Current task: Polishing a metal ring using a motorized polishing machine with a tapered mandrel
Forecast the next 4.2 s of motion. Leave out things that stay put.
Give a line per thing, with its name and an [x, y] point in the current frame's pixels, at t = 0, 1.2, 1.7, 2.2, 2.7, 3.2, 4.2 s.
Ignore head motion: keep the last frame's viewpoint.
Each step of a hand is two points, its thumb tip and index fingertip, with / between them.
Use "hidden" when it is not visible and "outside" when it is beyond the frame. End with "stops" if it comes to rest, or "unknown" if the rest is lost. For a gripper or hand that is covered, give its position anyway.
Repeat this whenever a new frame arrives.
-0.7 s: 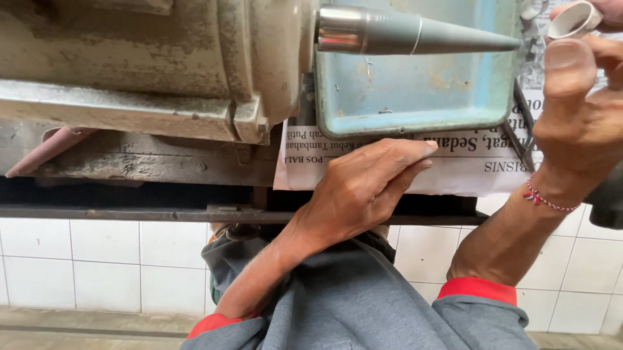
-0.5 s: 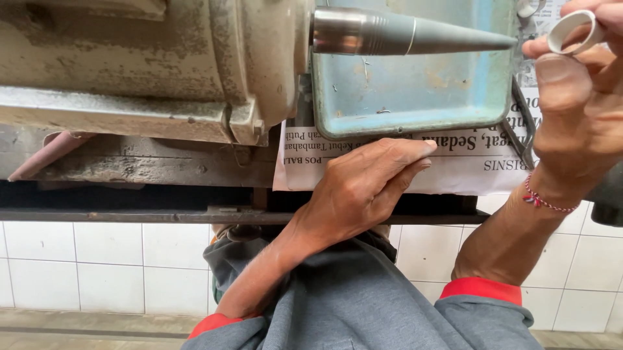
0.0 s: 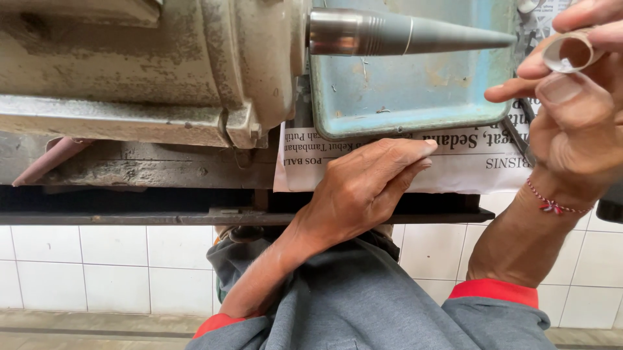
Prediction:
wide silver ring: [568, 53] [556, 70] [556, 67] [561, 61] [575, 52] [579, 52] [548, 45]
right hand: [561, 74]/[582, 34] [566, 73]/[570, 39] [561, 74]/[593, 44] [571, 70]/[586, 41] [572, 54]/[603, 22] [572, 55]/[606, 29] [545, 50]/[569, 36]

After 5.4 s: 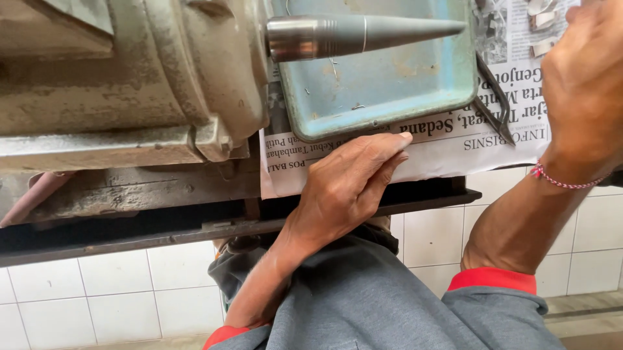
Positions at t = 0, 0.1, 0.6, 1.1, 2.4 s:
chunky silver ring: hidden hidden hidden [503, 16] [475, 27]
right hand: [591, 14]/[574, 19] [575, 3]/[582, 37] [525, 3]/[549, 15] [510, 13]/[520, 8] [452, 37]/[491, 4]

